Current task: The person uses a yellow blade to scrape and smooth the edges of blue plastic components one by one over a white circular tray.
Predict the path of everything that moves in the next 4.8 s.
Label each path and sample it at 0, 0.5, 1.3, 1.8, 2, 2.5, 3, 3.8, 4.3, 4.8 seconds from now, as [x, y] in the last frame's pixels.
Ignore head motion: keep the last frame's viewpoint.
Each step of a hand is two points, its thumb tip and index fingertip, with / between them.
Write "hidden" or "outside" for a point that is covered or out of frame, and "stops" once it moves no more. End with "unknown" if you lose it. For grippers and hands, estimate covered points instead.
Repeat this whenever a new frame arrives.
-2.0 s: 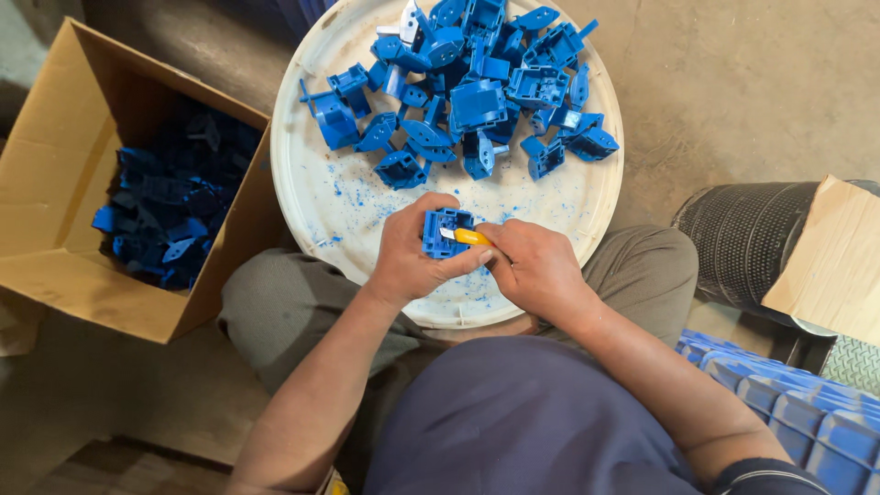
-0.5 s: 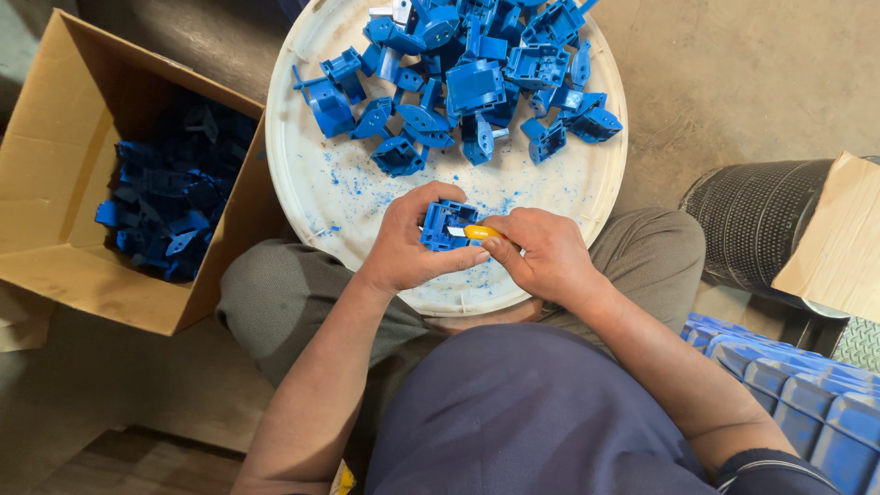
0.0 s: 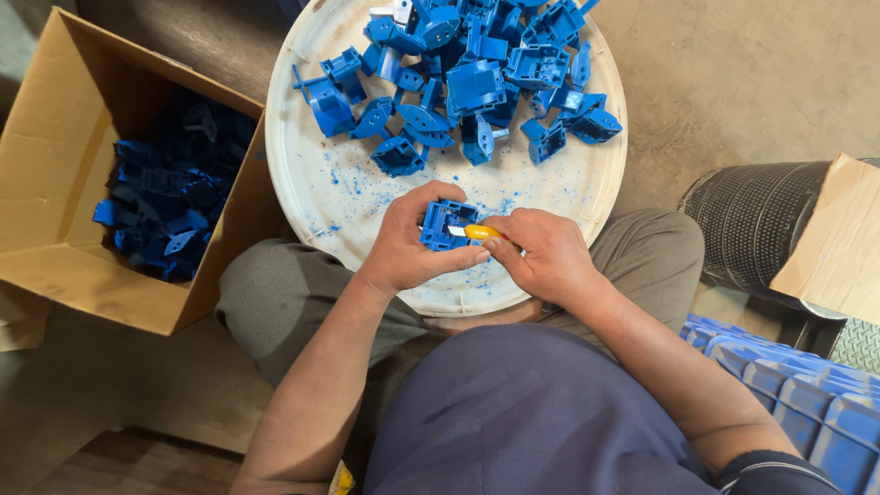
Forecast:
yellow utility knife: [477, 232] [477, 232] [473, 229] [473, 218] [484, 216] [479, 221] [478, 224] [471, 214] stops
left hand: [482, 257]/[464, 212] [481, 257]/[464, 213] [481, 244]/[460, 204] [483, 234]/[458, 199] [471, 233]/[455, 197] [469, 236]/[460, 201] [468, 238]/[460, 204] [485, 231]/[456, 199] [491, 237]/[456, 196] [498, 237]/[461, 199]
right hand: [485, 242]/[485, 226] [485, 243]/[485, 228] [487, 240]/[481, 225] [485, 229]/[477, 213] [492, 226]/[485, 218] [487, 227]/[485, 223] [486, 229]/[486, 226] [487, 229]/[475, 198] [487, 223]/[483, 224] [490, 230]/[484, 228]

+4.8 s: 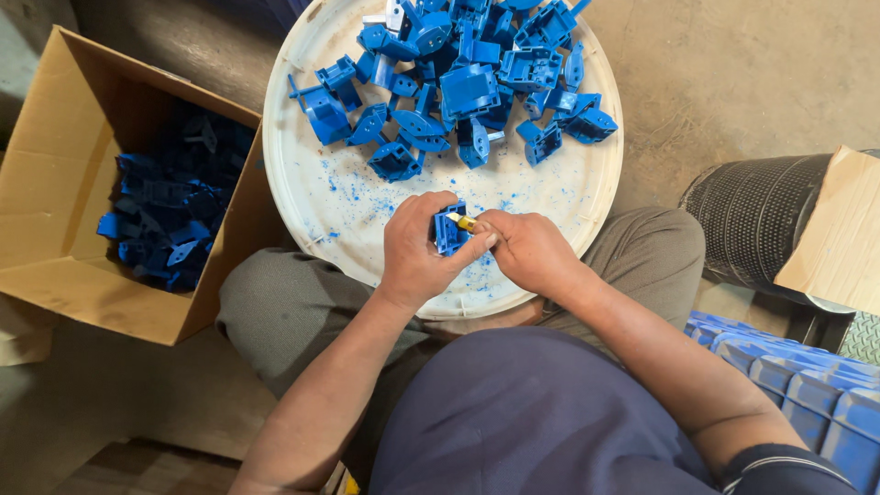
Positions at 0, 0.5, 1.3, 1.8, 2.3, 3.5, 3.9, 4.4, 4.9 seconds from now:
yellow utility knife: [466, 223] [471, 214] [472, 224] [471, 225] [469, 240] [472, 242] [475, 230] [481, 239] [554, 212]
blue plastic housing: [450, 230] [440, 219] [442, 221] [444, 224] [448, 239] [447, 235] [443, 227] [445, 224] [498, 223]
left hand: [492, 240]/[454, 203] [482, 230]/[448, 202] [483, 238]/[451, 208] [483, 239]/[451, 207] [479, 260]/[462, 217] [479, 265]/[463, 218] [479, 260]/[460, 215] [484, 259]/[459, 205] [488, 259]/[472, 203]
right hand: [485, 232]/[479, 231] [479, 230]/[474, 222] [482, 238]/[474, 212] [487, 238]/[474, 217] [480, 249]/[481, 250] [483, 253]/[481, 230] [482, 241]/[481, 225] [492, 245]/[487, 237] [521, 229]/[508, 201]

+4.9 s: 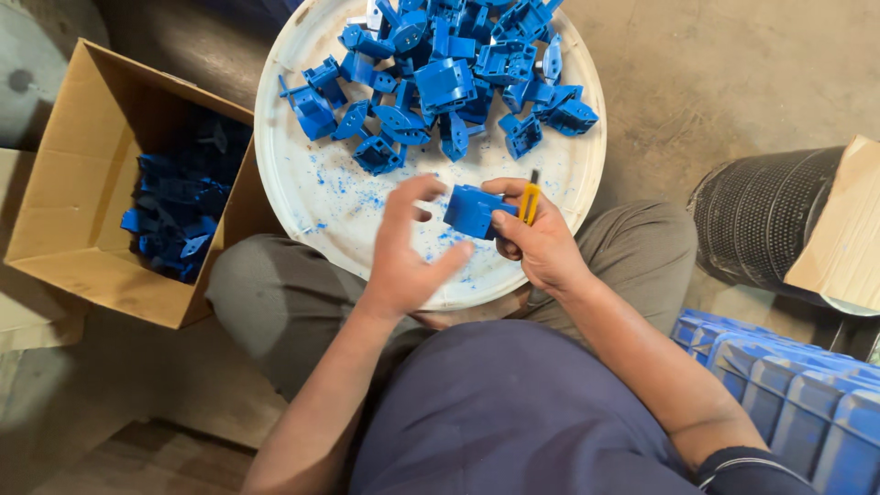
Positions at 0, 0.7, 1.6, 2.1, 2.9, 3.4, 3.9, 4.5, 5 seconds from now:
yellow utility knife: [529, 202] [478, 211] [450, 252] [485, 224] [485, 234] [500, 223] [555, 121] [508, 170] [534, 197]
blue plastic housing: [474, 212] [426, 212] [419, 209] [449, 232] [453, 239] [445, 232] hidden hidden hidden
blue plastic housing: [520, 135] [520, 135] [520, 135] [520, 135] [520, 135] [520, 135] [540, 108] [473, 187] [408, 176]
left hand: [457, 244]/[439, 189] [433, 191]/[433, 184] [424, 186]/[417, 185] [442, 190]/[454, 200] [456, 198]/[462, 208] [436, 191]/[442, 198] [252, 186]/[207, 165] [469, 189]/[468, 163] [413, 178]/[404, 158]
right hand: [495, 217]/[486, 191] [486, 224]/[474, 203] [454, 255]/[451, 252] [459, 244]/[475, 222] [459, 242]/[489, 238] [476, 234]/[487, 228] [542, 138]/[546, 98] [486, 187]/[510, 182] [481, 222]/[475, 207]

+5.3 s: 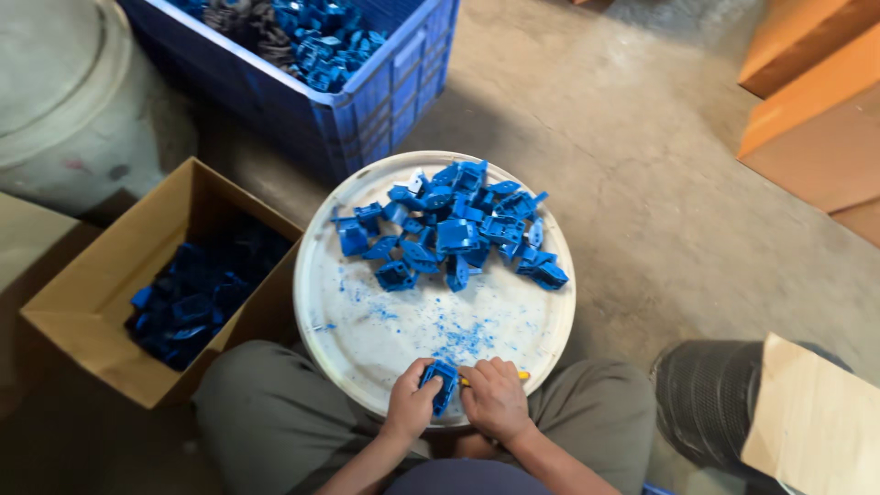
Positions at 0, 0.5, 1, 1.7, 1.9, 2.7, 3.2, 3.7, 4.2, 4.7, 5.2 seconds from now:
yellow utility knife: [474, 381] [467, 369] [470, 358] [460, 361] [458, 361] [453, 364] [455, 392] [453, 400] [453, 384] [444, 323] [436, 326]
blue plastic housing: [439, 385] [403, 411] [379, 421] [394, 422] [395, 425] [400, 435] [397, 398] [403, 395] [402, 384] [404, 342] [402, 333]
left hand: [439, 378]/[440, 366] [407, 394]/[408, 384] [383, 399]/[375, 385] [400, 397]/[394, 384] [401, 399]/[394, 386] [408, 413]/[403, 397] [398, 386]/[394, 373] [403, 384]/[402, 371] [400, 374]/[403, 354] [409, 336]/[409, 326] [396, 302]/[407, 309]
right hand: [465, 387]/[459, 371] [457, 376]/[451, 361] [462, 362]/[457, 350] [455, 365]/[452, 351] [454, 364]/[451, 354] [451, 367]/[447, 357] [447, 392]/[453, 390] [443, 402]/[453, 400] [446, 404]/[449, 385] [446, 331]/[435, 318] [421, 342]/[425, 321]

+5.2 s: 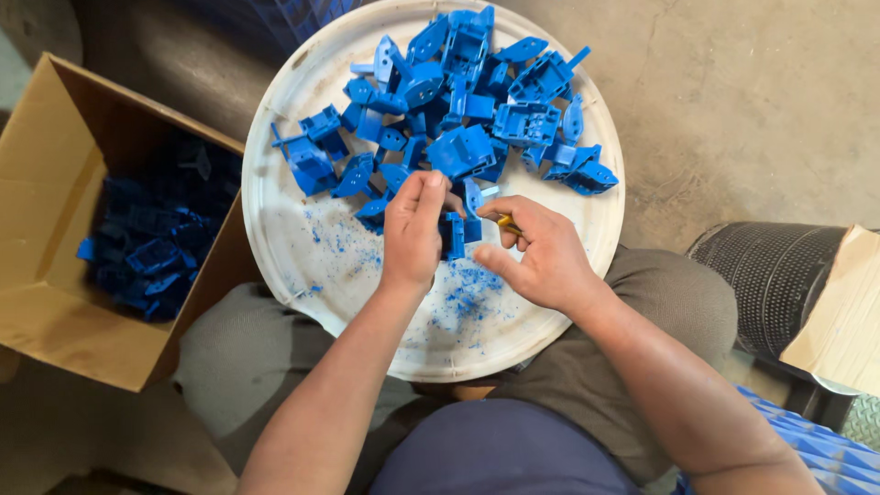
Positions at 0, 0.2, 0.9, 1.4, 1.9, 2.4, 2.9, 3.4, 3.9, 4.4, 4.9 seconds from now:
yellow utility knife: [503, 221] [502, 229] [500, 239] [497, 241] [495, 243] [493, 243] [492, 246] [494, 250] [496, 259] [497, 250] [525, 221]
blue plastic housing: [457, 235] [467, 239] [473, 245] [473, 247] [474, 247] [471, 242] [472, 246] [472, 242] [475, 243] [474, 239] [479, 232]
left hand: [438, 180]/[453, 188] [464, 192]/[461, 182] [472, 202]/[469, 186] [473, 201]/[470, 190] [475, 201]/[474, 192] [471, 197]/[468, 187] [475, 201]/[471, 190] [471, 196]/[469, 189] [473, 196]/[469, 188] [471, 194]/[467, 186] [459, 187]/[482, 202]
right hand: [483, 246]/[485, 211] [459, 288]/[488, 224] [463, 292]/[498, 240] [462, 290]/[499, 245] [462, 285]/[497, 248] [456, 282]/[496, 256] [456, 286]/[494, 252] [457, 281]/[497, 261] [457, 279]/[501, 266] [460, 277]/[498, 258] [494, 242]/[510, 228]

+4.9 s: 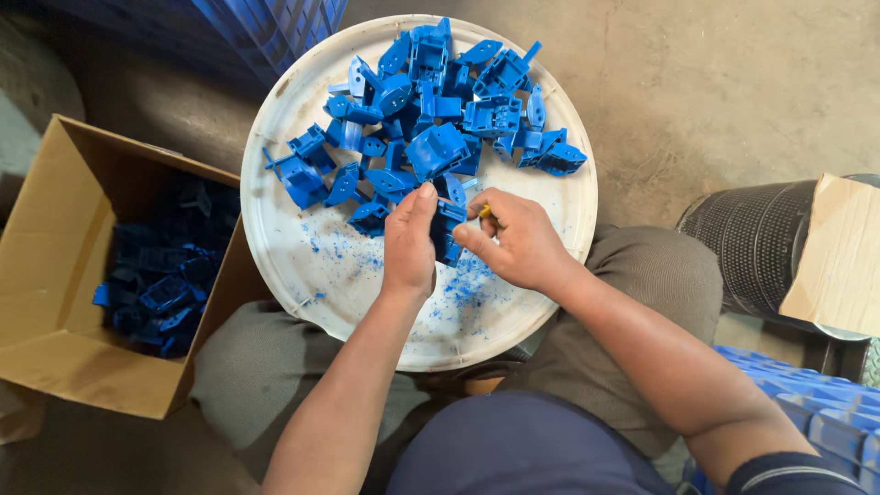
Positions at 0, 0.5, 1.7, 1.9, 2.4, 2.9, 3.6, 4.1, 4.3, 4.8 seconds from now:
yellow utility knife: [484, 212] [478, 215] [471, 222] [471, 225] [471, 237] [474, 221] [472, 236] [452, 237] stops
left hand: [421, 190]/[446, 201] [426, 190]/[445, 196] [427, 183]/[443, 201] [430, 184]/[442, 208] [425, 180]/[428, 208] [437, 209]/[436, 211] [440, 195]/[435, 202] [417, 181]/[417, 214] stops
right hand: [457, 234]/[473, 221] [446, 258]/[475, 219] [437, 266]/[476, 226] [437, 267]/[473, 226] [443, 247]/[478, 248] [442, 244]/[475, 230] [447, 249]/[480, 247] [454, 240]/[450, 231] stops

